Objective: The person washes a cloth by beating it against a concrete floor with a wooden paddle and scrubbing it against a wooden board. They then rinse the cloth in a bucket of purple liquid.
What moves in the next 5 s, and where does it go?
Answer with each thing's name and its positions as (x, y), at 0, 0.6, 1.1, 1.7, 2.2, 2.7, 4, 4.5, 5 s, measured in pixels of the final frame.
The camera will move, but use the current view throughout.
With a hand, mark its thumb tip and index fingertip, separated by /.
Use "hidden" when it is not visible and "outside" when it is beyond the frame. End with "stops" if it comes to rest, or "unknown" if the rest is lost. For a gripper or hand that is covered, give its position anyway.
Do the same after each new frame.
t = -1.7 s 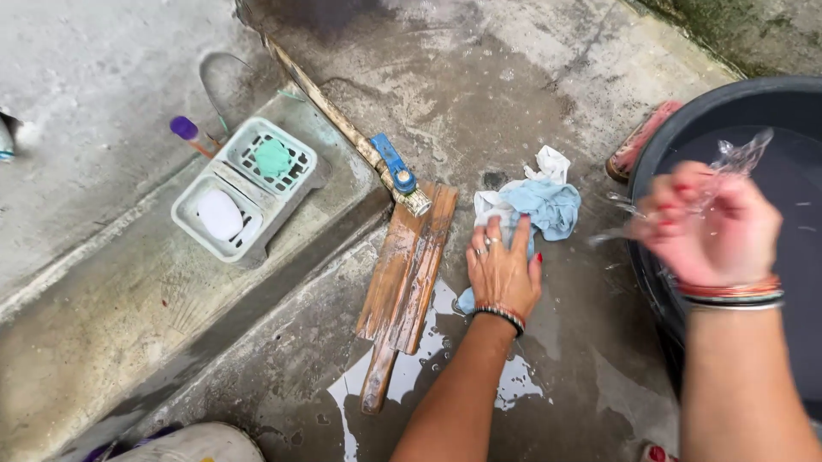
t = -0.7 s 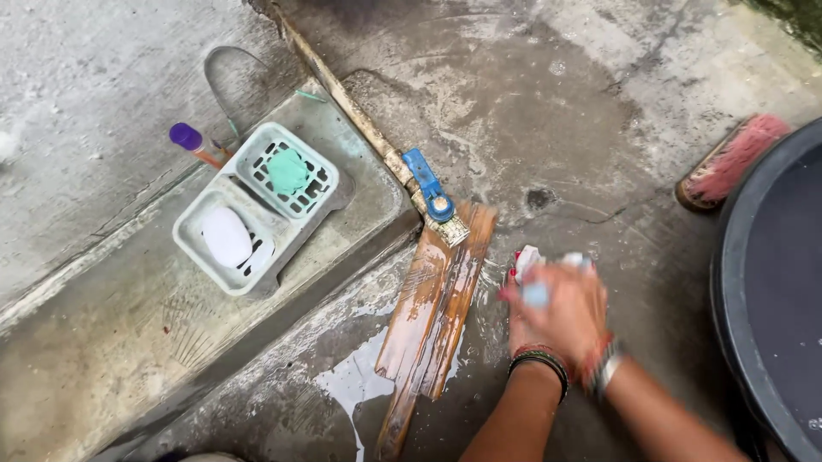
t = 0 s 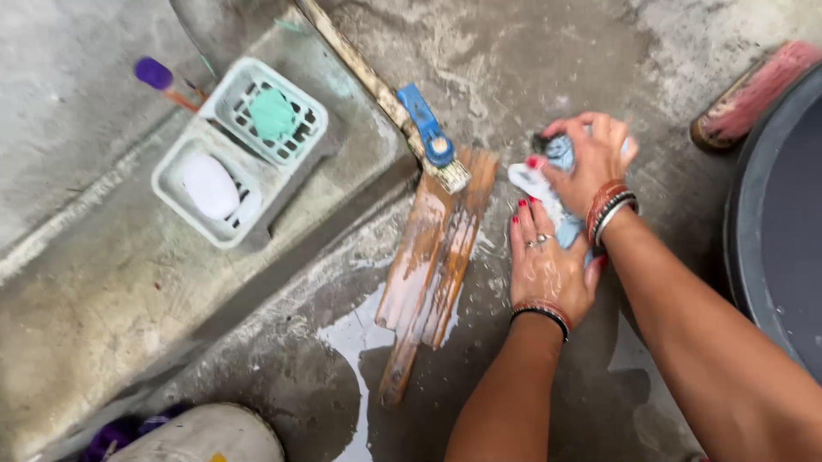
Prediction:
light blue and white cloth: (552, 186) (557, 248) (562, 243) (564, 204) (549, 207) (553, 219) (576, 210) (576, 210) (587, 173)
wooden washing paddle: (435, 261) (435, 261) (435, 261) (435, 261) (435, 261) (435, 261) (498, 260) (597, 111) (738, 71)
left hand: (595, 264)/(581, 217) (578, 260)/(561, 215) (577, 261)/(564, 217) (597, 268)/(580, 219) (593, 262)/(576, 222) (593, 260)/(580, 212) (529, 326)/(506, 264) (620, 124)/(572, 88) (591, 207)/(606, 111)
right hand: (542, 180)/(557, 157) (528, 259)/(552, 260) (530, 256)/(557, 258) (535, 157)/(557, 138) (527, 177)/(550, 176) (526, 208)/(551, 208) (623, 256)/(590, 233) (644, 247)/(660, 180) (705, 214)/(707, 207)

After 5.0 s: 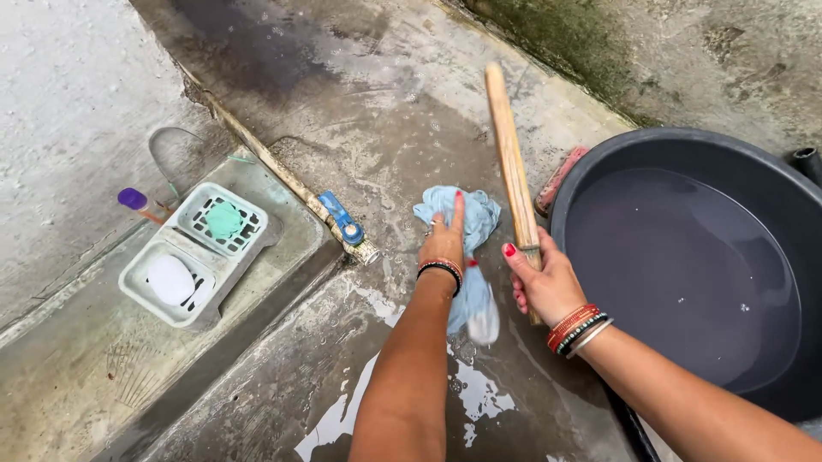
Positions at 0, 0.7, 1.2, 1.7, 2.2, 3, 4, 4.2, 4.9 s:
light blue and white cloth: (467, 250) (434, 241) (423, 248) (419, 269) (419, 269) (419, 269) (411, 261) (430, 240) (426, 250)
wooden washing paddle: (514, 173) (623, 107) (507, 143) (461, 219) (447, 269) (520, 160) (457, 271) (521, 175) (591, 150)
left hand: (464, 269)/(457, 202) (454, 285)/(411, 229) (429, 301)/(389, 265) (433, 339)/(397, 285) (433, 333)/(389, 285) (445, 332)/(387, 283) (420, 300)/(378, 287) (448, 272)/(424, 234) (433, 307)/(404, 262)
right hand: (504, 251)/(512, 250) (539, 215)/(642, 155) (496, 258)/(553, 181) (486, 310)/(525, 252) (484, 343)/(513, 280) (499, 267)/(561, 192) (492, 355)/(521, 292) (510, 286)/(551, 211) (514, 229)/(609, 169)

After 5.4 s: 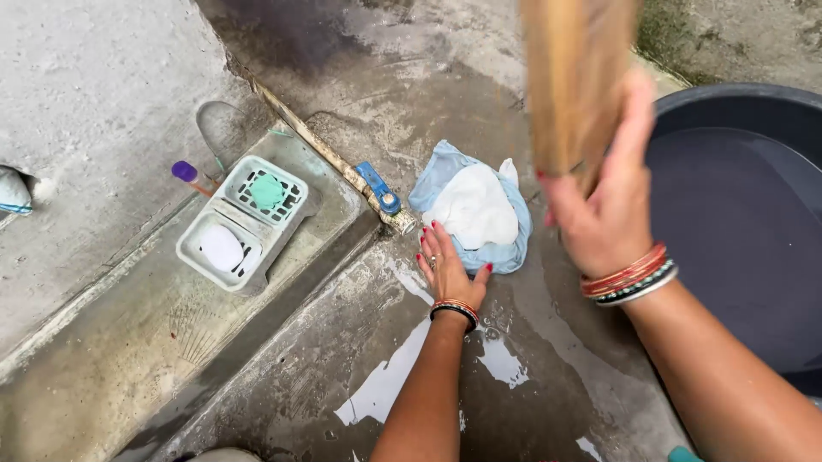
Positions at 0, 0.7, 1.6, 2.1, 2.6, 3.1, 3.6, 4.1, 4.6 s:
light blue and white cloth: (471, 208) (484, 199) (489, 212) (486, 216) (487, 187) (489, 205) (489, 205) (489, 205) (481, 190)
wooden washing paddle: (578, 83) (685, 91) (498, 231) (501, 255) (696, 111) (687, 59) (553, 71) (501, 152) (625, 109)
left hand: (479, 270)/(427, 224) (484, 248)/(481, 217) (477, 286)/(435, 234) (462, 265)/(437, 251) (495, 247)/(479, 197) (484, 281)/(454, 225) (479, 280)/(441, 226) (482, 282)/(438, 225) (486, 225)/(471, 209)
right hand: (547, 178)/(632, 95) (599, 184)/(708, 106) (531, 301)/(566, 244) (538, 320)/(577, 258) (602, 188)/(727, 134) (610, 139)/(762, 58) (542, 169)/(630, 92) (528, 245)/(575, 188) (564, 203)/(631, 130)

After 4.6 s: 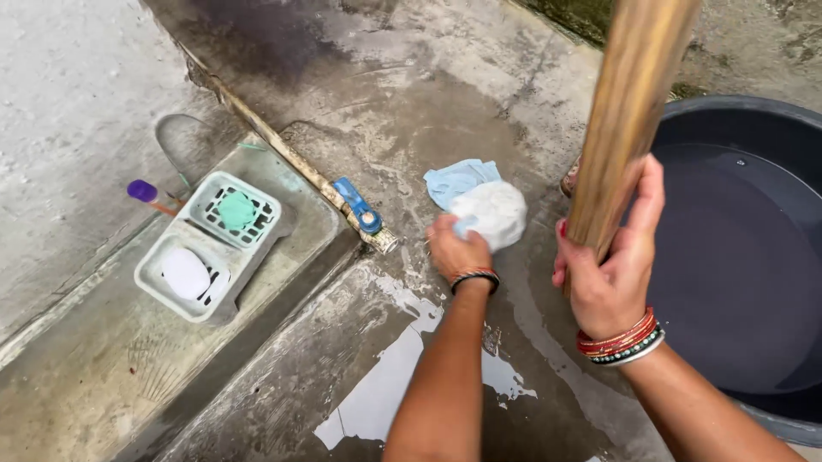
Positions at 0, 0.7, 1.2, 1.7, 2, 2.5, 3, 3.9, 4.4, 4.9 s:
light blue and white cloth: (478, 205) (488, 218) (488, 218) (488, 218) (488, 218) (469, 214) (461, 218) (447, 237) stops
wooden washing paddle: (629, 128) (500, 224) (493, 252) (591, 152) (490, 249) (508, 205) (559, 156) (622, 154) (568, 127) (482, 151)
left hand: (482, 237)/(467, 220) (475, 291)/(434, 243) (474, 301)/(431, 244) (485, 306)/(431, 246) (488, 302)/(424, 246) (499, 262)/(447, 214) (473, 240)/(474, 200) (458, 254)/(426, 239) (462, 268)/(422, 242) (455, 293)/(416, 247)
right hand: (565, 226)/(635, 150) (530, 299)/(564, 248) (529, 320)/(565, 262) (543, 248)/(610, 194) (523, 325)/(557, 270) (515, 296)/(534, 260) (537, 234)/(575, 175) (563, 250)/(647, 195) (544, 222)/(622, 135) (526, 262)/(562, 194)

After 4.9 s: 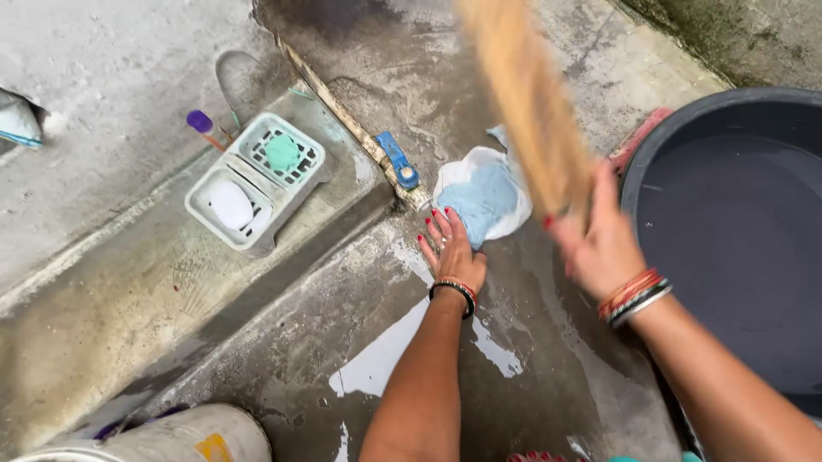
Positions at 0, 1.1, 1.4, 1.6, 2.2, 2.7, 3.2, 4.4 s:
light blue and white cloth: (483, 190) (483, 190) (483, 190) (482, 191) (518, 179) (513, 194) (505, 203) outside
wooden washing paddle: (529, 109) (506, 220) (718, 70) (542, 188) (657, 131) (651, 101) (571, 221) (558, 162)
left hand: (477, 257)/(443, 208) (475, 259)/(448, 215) (490, 249)/(434, 207) (483, 243)/(446, 203) (493, 236)/(477, 189) (499, 264)/(470, 206) (524, 256)/(490, 200) outside
right hand: (559, 225)/(606, 161) (543, 294)/(577, 236) (641, 156)/(793, 81) (569, 282)/(624, 229) (592, 247)/(675, 209) (591, 210)/(678, 147) (563, 299)/(617, 270) outside

